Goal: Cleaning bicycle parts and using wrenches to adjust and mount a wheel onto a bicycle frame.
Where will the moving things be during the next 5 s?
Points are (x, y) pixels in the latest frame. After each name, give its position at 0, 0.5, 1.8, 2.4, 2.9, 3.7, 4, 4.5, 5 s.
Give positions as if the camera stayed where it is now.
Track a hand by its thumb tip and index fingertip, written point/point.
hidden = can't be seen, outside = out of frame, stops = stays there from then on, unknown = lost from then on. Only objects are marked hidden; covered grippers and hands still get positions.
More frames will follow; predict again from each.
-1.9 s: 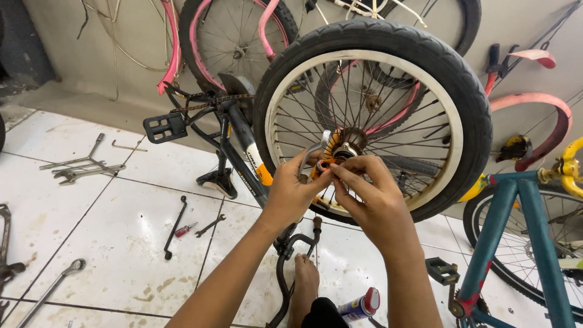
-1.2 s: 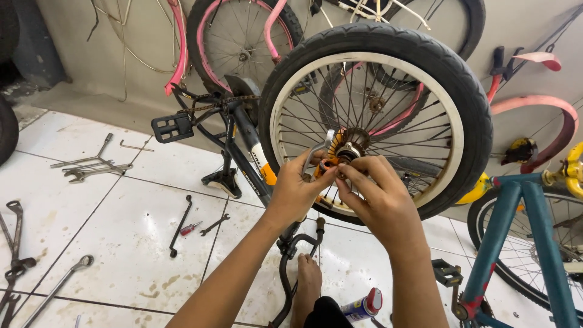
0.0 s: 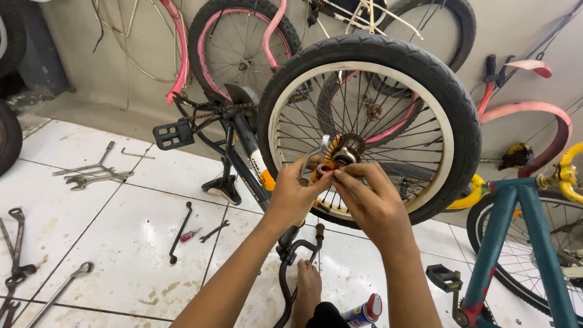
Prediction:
right hand: (337, 181)/(333, 174) (337, 179)/(335, 175) (343, 197)/(345, 169) (356, 198)/(359, 214) (344, 200)/(337, 178) (361, 194)/(353, 200) (353, 199)/(344, 210) (355, 199)/(345, 190) (340, 200)/(341, 165)

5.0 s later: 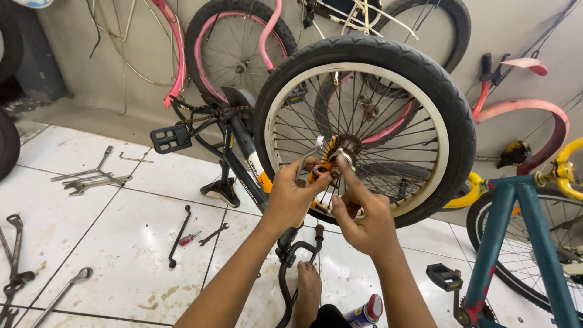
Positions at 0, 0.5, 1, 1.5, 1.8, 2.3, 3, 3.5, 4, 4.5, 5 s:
long silver offset ring wrench: (299, 172) (301, 173) (299, 174) (300, 172) (299, 172) (298, 174) (297, 175) (297, 174) (268, 186) (249, 201) (284, 208)
left hand: (333, 179)/(325, 172) (332, 178)/(324, 172) (333, 179)/(325, 172) (332, 178)/(324, 172) (334, 179)/(325, 172) (333, 181)/(324, 172) (333, 184)/(324, 169) (331, 185)/(323, 169) (249, 158)/(292, 154) (234, 168)/(270, 174) (283, 201)/(282, 234)
right hand: (336, 198)/(336, 162) (354, 202)/(342, 204) (343, 201)/(338, 173) (359, 202)/(344, 192) (359, 200)/(340, 200) (341, 198)/(348, 160) (336, 199)/(344, 161) (336, 197)/(335, 162) (338, 195)/(330, 174) (300, 206)/(293, 211) (289, 209)/(292, 177)

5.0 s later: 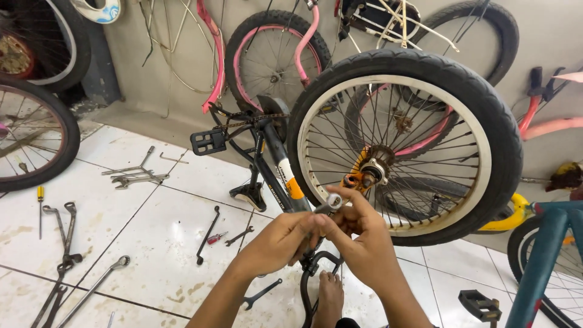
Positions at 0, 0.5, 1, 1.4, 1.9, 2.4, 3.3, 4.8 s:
long silver offset ring wrench: (314, 221) (372, 227) (439, 233) (449, 226) (449, 221) (450, 216) (378, 237) (424, 236)
left hand: (313, 214)/(310, 247) (314, 235)/(320, 240) (352, 203)/(357, 191) (356, 189)/(373, 180) (358, 184)/(366, 178) (354, 186)/(361, 175) (354, 177)/(358, 178) (348, 179)/(354, 185)
right hand: (319, 223)/(324, 191) (413, 216)/(415, 226) (436, 228)/(425, 223) (449, 218)/(441, 214) (452, 215)/(507, 190) (481, 220)/(540, 196) (368, 224)/(361, 237) (382, 207)/(386, 208)

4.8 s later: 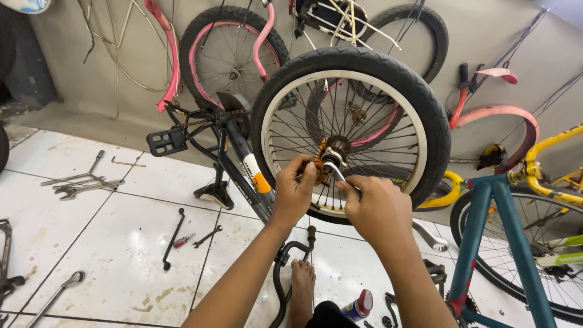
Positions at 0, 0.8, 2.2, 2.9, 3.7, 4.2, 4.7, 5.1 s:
long silver offset ring wrench: (381, 206) (323, 207) (367, 210) (328, 209) (375, 214) (378, 203) (381, 208) (358, 214)
right hand: (344, 184)/(348, 186) (326, 186)/(317, 212) (334, 189)/(342, 200) (324, 191)/(316, 209) (337, 196)/(343, 187) (339, 185)/(340, 180) (339, 185)/(352, 197) (336, 183)/(335, 205)

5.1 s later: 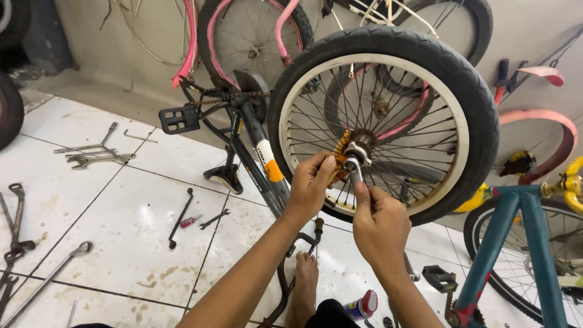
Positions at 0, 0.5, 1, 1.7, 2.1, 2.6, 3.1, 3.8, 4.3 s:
long silver offset ring wrench: (381, 219) (380, 217) (375, 216) (367, 223) (400, 224) (406, 217) (414, 215) (416, 207) (416, 204)
left hand: (332, 156)/(341, 177) (332, 158)/(342, 176) (339, 161)/(347, 172) (334, 159)/(341, 172) (337, 164)/(343, 170) (346, 164)/(343, 172) (346, 165)/(345, 173) (343, 162)/(339, 179) (342, 159)/(338, 178)
right hand: (361, 183)/(356, 206) (354, 187)/(360, 217) (356, 214)/(361, 221) (350, 194)/(346, 201) (367, 196)/(371, 192) (367, 187)/(377, 192) (367, 185)/(383, 190) (361, 192)/(378, 203) (365, 176)/(374, 186)

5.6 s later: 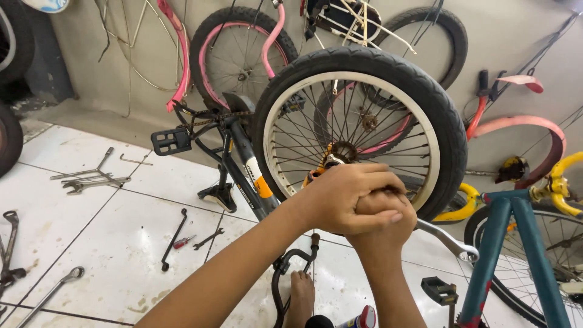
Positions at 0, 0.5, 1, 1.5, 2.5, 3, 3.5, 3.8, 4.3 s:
long silver offset ring wrench: (399, 213) (401, 212) (404, 208) (405, 212) (408, 213) (407, 215) (406, 214) (411, 212) (403, 208)
left hand: (395, 220)/(399, 195) (388, 218)/(396, 194) (391, 194)/(384, 194) (387, 201)/(372, 205) (447, 216)/(459, 215) (444, 215)/(454, 212) (430, 211)/(436, 213) (429, 207)/(432, 211) (429, 193)/(423, 212)
right hand: (362, 183)/(374, 190) (363, 194)/(367, 200) (379, 252)/(372, 250) (456, 215)/(442, 199) (447, 203)/(431, 210) (395, 217)/(385, 222) (407, 234)/(399, 240) (404, 239)/(397, 246) (404, 236)/(398, 245)

